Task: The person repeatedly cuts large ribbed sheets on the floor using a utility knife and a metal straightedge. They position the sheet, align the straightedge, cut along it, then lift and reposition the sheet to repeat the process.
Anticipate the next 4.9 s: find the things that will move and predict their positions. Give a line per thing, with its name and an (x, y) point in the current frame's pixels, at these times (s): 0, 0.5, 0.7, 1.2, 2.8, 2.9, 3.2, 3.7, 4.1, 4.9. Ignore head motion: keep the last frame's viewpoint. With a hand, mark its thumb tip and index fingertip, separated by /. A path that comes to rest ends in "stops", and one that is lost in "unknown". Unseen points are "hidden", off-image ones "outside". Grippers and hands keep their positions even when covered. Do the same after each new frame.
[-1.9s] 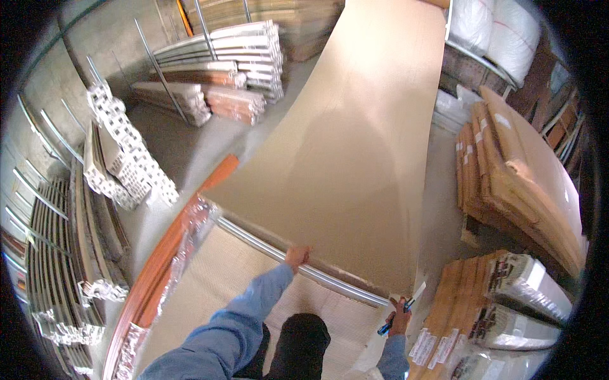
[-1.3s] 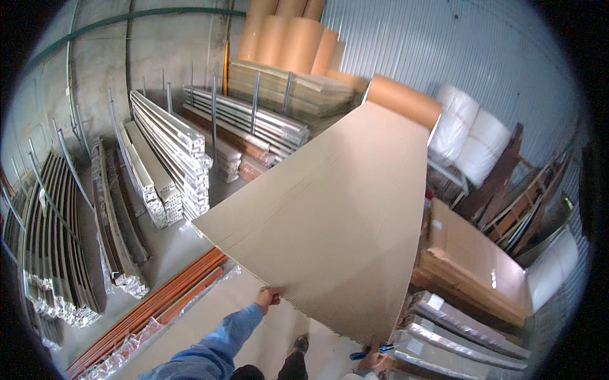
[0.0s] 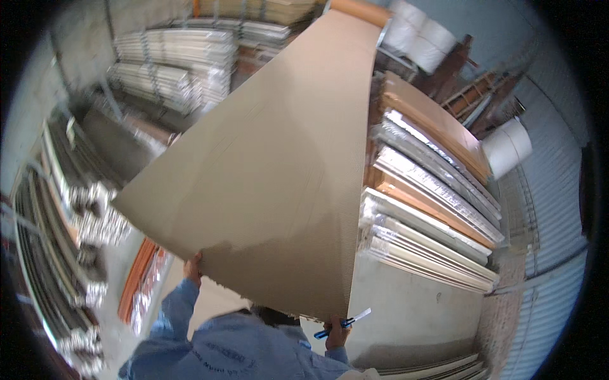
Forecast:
long brown corrugated cardboard sheet: (281, 171) (221, 285) (223, 314) (212, 323) (224, 338) (225, 335) (275, 201) stops
blue utility knife: (341, 326) outside outside outside outside outside outside outside (277, 362) (337, 249)
left hand: (200, 252)/(200, 249) (205, 341)/(206, 339) (206, 369)/(208, 367) outside (206, 373)/(204, 373) (202, 373)/(201, 374) outside (197, 377)/(198, 375) (215, 348)/(214, 347) (290, 214)/(293, 217)
right hand: (335, 314)/(336, 319) outside outside outside outside outside outside outside (270, 365)/(280, 361) (333, 255)/(333, 258)

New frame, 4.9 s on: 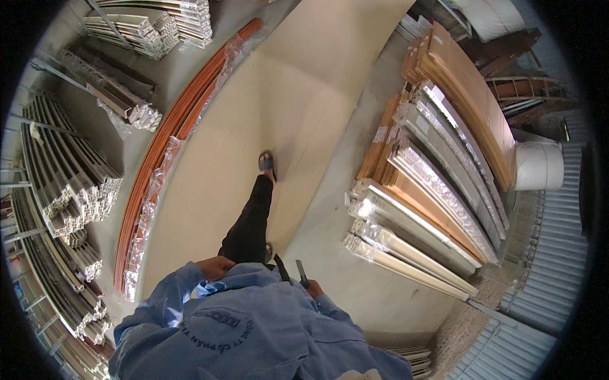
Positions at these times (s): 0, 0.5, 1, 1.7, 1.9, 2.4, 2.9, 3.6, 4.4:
long brown corrugated cardboard sheet: (271, 128) (271, 128) (271, 128) (287, 109) (291, 105) (287, 89) (283, 92) (293, 102) (293, 102)
blue utility knife: (304, 278) (355, 164) (368, 127) (372, 129) (375, 127) (285, 54) (259, 56) (259, 57) (294, 72)
left hand: (236, 278)/(242, 276) (258, 146)/(256, 155) (245, 62)/(241, 63) (243, 57)/(240, 58) (247, 59)/(244, 56) (252, 62)/(245, 57) (251, 62)/(245, 56) (255, 61)/(250, 53) (252, 61)/(251, 54)
right hand: (297, 287)/(297, 286) (346, 159)/(345, 160) (364, 120)/(366, 125) (366, 124)/(368, 129) (371, 123)/(373, 124) (287, 56)/(283, 51) (262, 58)/(258, 52) (263, 59)/(258, 55) (304, 75)/(296, 70)

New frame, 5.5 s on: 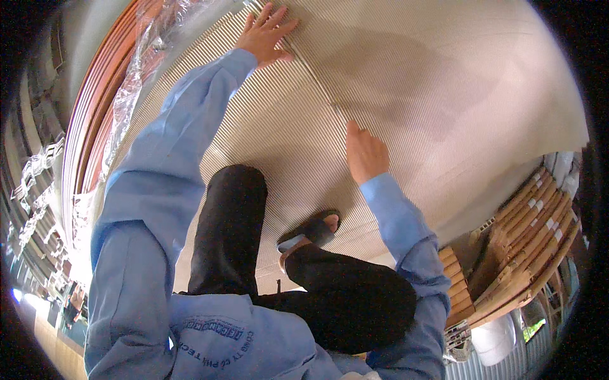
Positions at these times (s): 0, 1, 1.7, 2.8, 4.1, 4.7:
blue utility knife: (346, 123) (359, 154) (378, 200) (405, 245) (395, 244) (392, 231)
left hand: (286, 56)/(299, 20) (280, 52)/(296, 16) (278, 45)/(290, 16) (282, 58)/(301, 30) (350, 173)/(363, 165) (351, 173)/(360, 169)
right hand: (352, 137)/(356, 133) (364, 170)/(367, 165) (380, 210)/(383, 205) (403, 234)/(404, 240) (388, 232)/(391, 231) (383, 219)/(386, 216)

